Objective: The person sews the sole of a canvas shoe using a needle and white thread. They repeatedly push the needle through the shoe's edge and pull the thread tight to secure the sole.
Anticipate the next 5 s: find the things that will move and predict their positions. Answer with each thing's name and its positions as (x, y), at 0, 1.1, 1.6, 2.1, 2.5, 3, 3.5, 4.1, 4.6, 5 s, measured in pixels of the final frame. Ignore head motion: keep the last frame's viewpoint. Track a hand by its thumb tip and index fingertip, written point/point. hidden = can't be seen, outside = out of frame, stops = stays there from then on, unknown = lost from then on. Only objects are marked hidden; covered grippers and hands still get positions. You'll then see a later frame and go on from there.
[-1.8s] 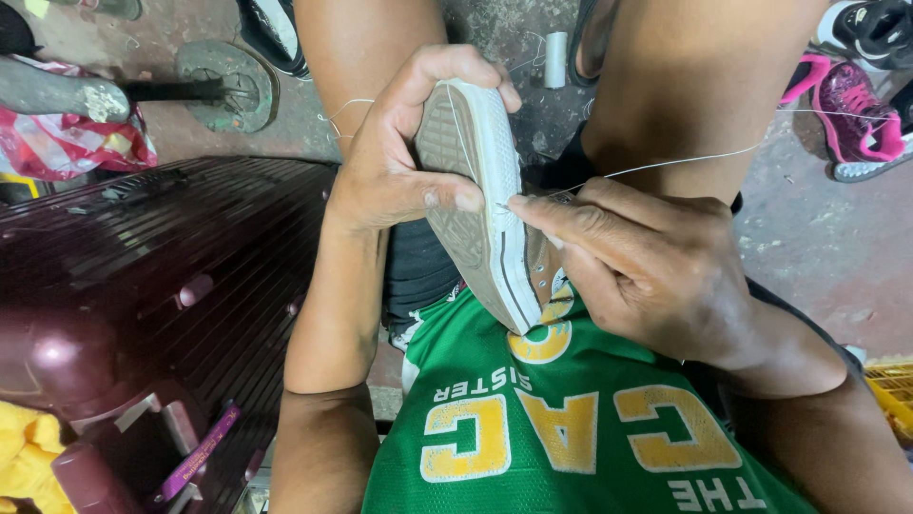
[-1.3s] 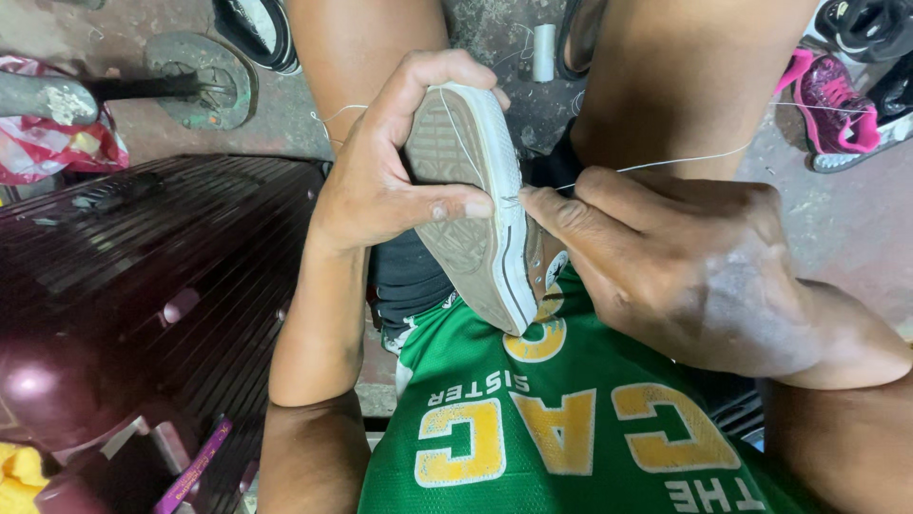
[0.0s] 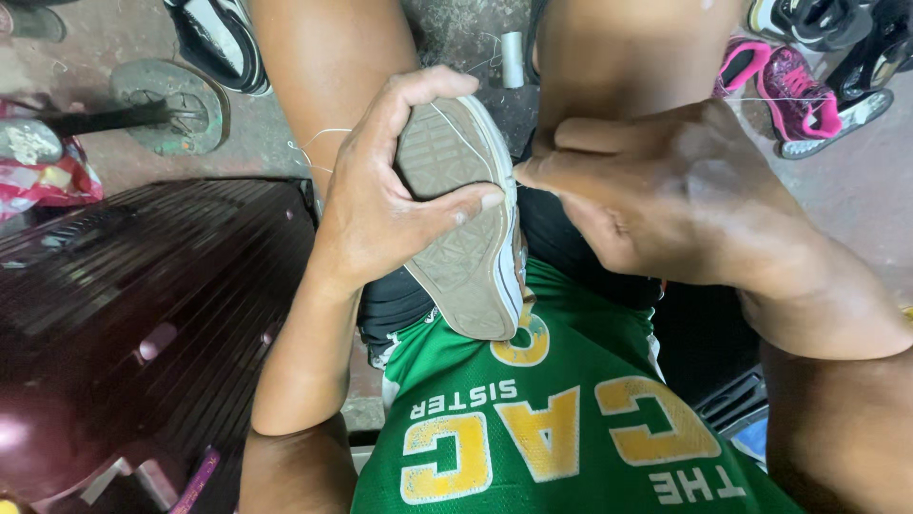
canvas shoe with tan sole and white rim: (462, 217) (503, 176) (515, 174) (554, 171) (544, 158) (537, 132) (530, 118) (528, 119) (526, 115) (534, 114)
wooden-handled sewing awl needle: (516, 177) (642, 111) (660, 111) (705, 117) (696, 130) (656, 120) (591, 97) (640, 105) (635, 98) (632, 97)
white thread: (465, 140) (529, 64) (544, 64) (547, 52) (473, 129) (505, 117) stops
left hand: (496, 193)/(456, 95) (476, 96)/(465, 11) (375, 84)/(382, 57) (446, 42)/(432, 80) (278, 69)/(259, 115) (554, 131)/(568, 0) (555, 127)/(545, 5) (556, 128)/(551, 23) (553, 125)/(546, 20) (556, 138)/(507, 0)
right hand: (572, 188)/(531, 169) (607, 122)/(591, 113) (626, 122)/(610, 115) (664, 129)/(655, 121) (658, 131)/(646, 118) (621, 121)/(594, 103) (627, 104)/(606, 86) (601, 109)/(594, 100) (590, 109)/(585, 99) (585, 110)/(589, 102)

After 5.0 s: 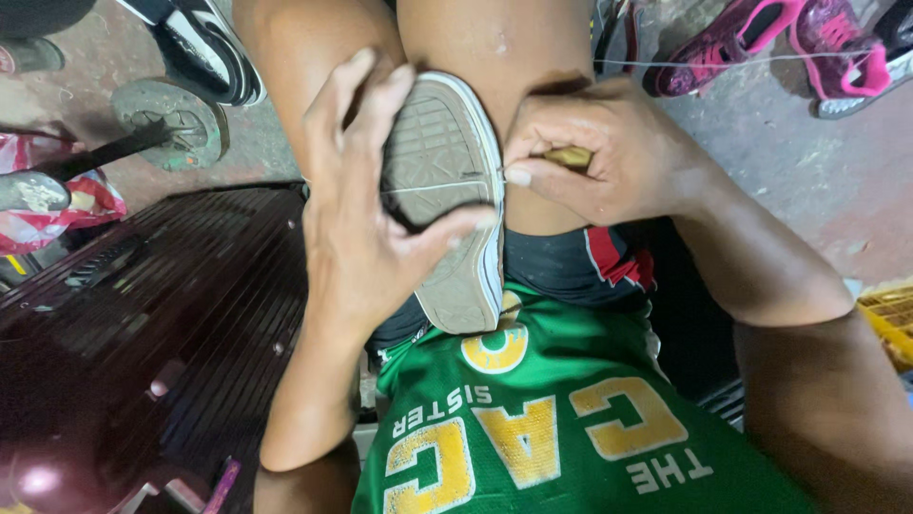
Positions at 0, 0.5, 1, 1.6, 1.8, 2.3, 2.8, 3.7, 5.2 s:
canvas shoe with tan sole and white rim: (447, 201) (446, 207) (452, 211) (450, 218) (453, 220) (454, 214) (446, 211) (443, 225) (468, 235)
wooden-handled sewing awl needle: (561, 157) (576, 173) (580, 173) (506, 176) (501, 176) (501, 171) (486, 173) (629, 154) (567, 190)
white thread: (434, 187) (409, 206) (448, 207) (449, 192) (464, 186) (466, 181) (461, 178) (506, 156) (508, 193)
left hand: (478, 212)/(399, 106) (288, 234)/(282, 246) (384, 239)/(353, 202) (402, 194)/(415, 190) (436, 189)/(439, 174) (452, 188)/(445, 172) (437, 185)/(422, 164) (489, 220)/(410, 169) (483, 192)/(479, 165)
right hand: (514, 172)/(519, 163) (536, 182)/(530, 169) (543, 181)/(532, 170) (516, 183)/(516, 170) (521, 186)/(515, 169) (517, 179)/(513, 164) (492, 188)/(515, 173) (563, 150)/(624, 143) (513, 224)/(518, 183)

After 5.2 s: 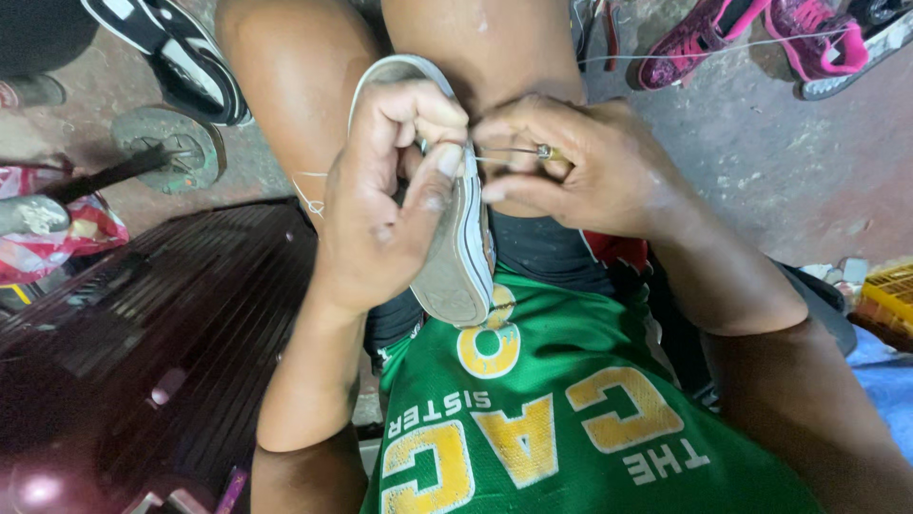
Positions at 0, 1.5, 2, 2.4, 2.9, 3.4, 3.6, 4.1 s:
canvas shoe with tan sole and white rim: (448, 197) (434, 201) (445, 196) (444, 202) (422, 188) (429, 184) (439, 177) (423, 188)
wooden-handled sewing awl needle: (545, 151) hidden hidden hidden (522, 168) (490, 163) (490, 161) (480, 165)
white thread: (488, 160) (478, 150) (518, 178) (482, 170) (432, 161) (410, 162) (430, 159) (382, 173)
left hand: (460, 152)/(452, 123) (475, 193)/(403, 48) (497, 181)/(409, 12) (499, 180)/(420, 17) (354, 235)/(316, 200) (379, 286)/(285, 197) (389, 283)/(347, 241) (260, 227)/(277, 218)

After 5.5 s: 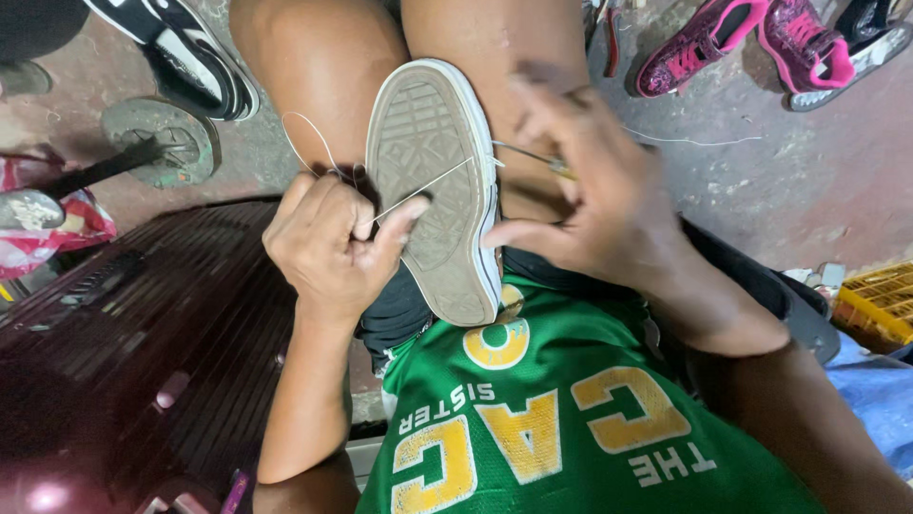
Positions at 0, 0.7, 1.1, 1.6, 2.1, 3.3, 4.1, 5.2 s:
canvas shoe with tan sole and white rim: (435, 191) (435, 191) (435, 191) (435, 191) (435, 191) (443, 238) (442, 238) (450, 219)
wooden-handled sewing awl needle: (556, 166) (580, 134) (632, 79) (581, 29) (668, 79) (501, 250) (485, 244) (558, 181)
white thread: (435, 180) (437, 155) (498, 123) (470, 114) (507, 138) (416, 183) stops
left hand: (418, 191)/(354, 224) (371, 122)/(338, 148) (460, 147)/(393, 135) (439, 127)/(349, 143) (408, 121)/(360, 27) (465, 244)/(455, 186) (454, 237)/(437, 184) (460, 212)/(435, 151)
right hand: (486, 233)/(519, 87) (524, 166)/(534, 117) (636, 57)/(615, 81) (541, 38)/(560, 81) (697, 32)/(648, 31) (540, 252)/(515, 234) (541, 264)/(499, 235) (514, 183)/(496, 174)

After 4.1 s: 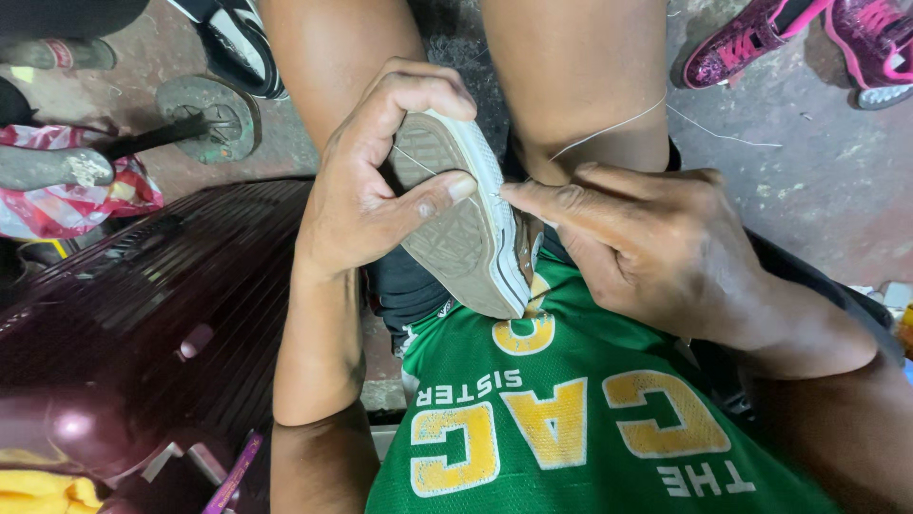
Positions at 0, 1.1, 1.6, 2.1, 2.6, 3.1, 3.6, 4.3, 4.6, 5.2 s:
canvas shoe with tan sole and white rim: (465, 211) (474, 192) (469, 190) (472, 189) (473, 187) (473, 189) (474, 174) (506, 144) (486, 144) (477, 150)
wooden-handled sewing awl needle: (505, 197) (591, 135) (575, 113) (576, 101) (589, 91) (576, 95) (572, 96) (585, 90) (613, 99) (522, 91)
white thread: (417, 161) (417, 161) (417, 161) (417, 161) (417, 161) (417, 161) (417, 161) (480, 151) (416, 159) (486, 109)
left hand: (473, 189)/(458, 126) (481, 164)/(457, 89) (482, 145)/(452, 65) (491, 142)/(459, 56) (497, 149)/(469, 55) (491, 149)/(463, 61) (486, 162)/(411, 27) (441, 209)/(397, 161) (269, 209)/(287, 219) (463, 107)/(465, 79)
right hand: (565, 224)/(521, 185) (542, 139)/(523, 126) (531, 124)/(515, 114) (532, 118)/(522, 111) (537, 120)/(526, 110) (523, 124)/(528, 113) (526, 116)/(539, 107) (595, 93)/(594, 96) (570, 105)/(570, 103) (541, 97)/(538, 86)

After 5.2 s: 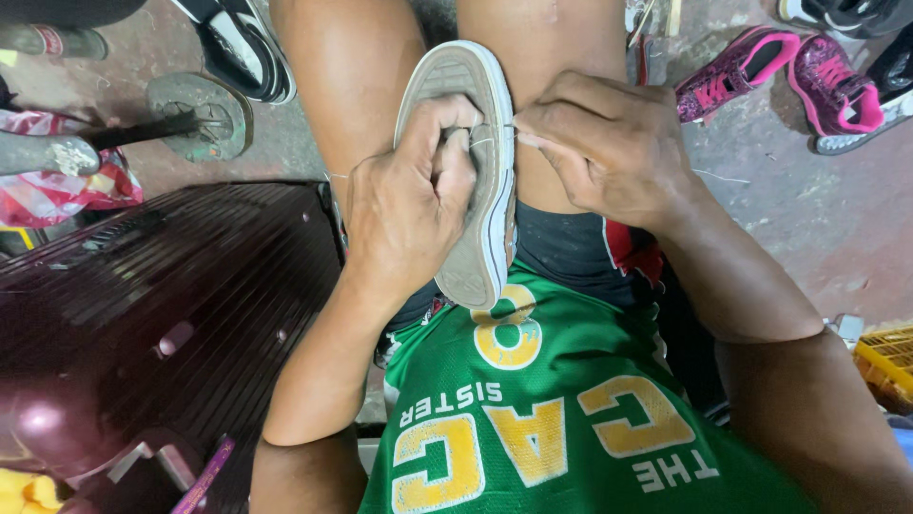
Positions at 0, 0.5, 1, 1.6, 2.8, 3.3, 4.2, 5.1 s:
canvas shoe with tan sole and white rim: (468, 174) (468, 166) (468, 153) (478, 161) (491, 175) (479, 182) (473, 178) (461, 169)
wooden-handled sewing awl needle: (515, 127) (517, 123) (534, 104) (657, 115) (567, 128) (669, 97) hidden (578, 156)
white thread: (481, 141) (473, 138) (492, 120) (537, 113) (531, 129) (560, 134) (557, 138) (476, 151)
left hand: (460, 138)/(464, 113) (450, 144)/(440, 127) (461, 131)/(446, 116) (529, 164)/(464, 89) (494, 104)/(493, 93) (534, 162)/(563, 41) (537, 163)/outside (415, 223)/(385, 169)
right hand: (532, 134)/(530, 124) (521, 136)/(538, 119) (523, 122)/(592, 112) (597, 102)/(657, 107) (495, 190)/(549, 121) (594, 114)/(612, 128) unknown

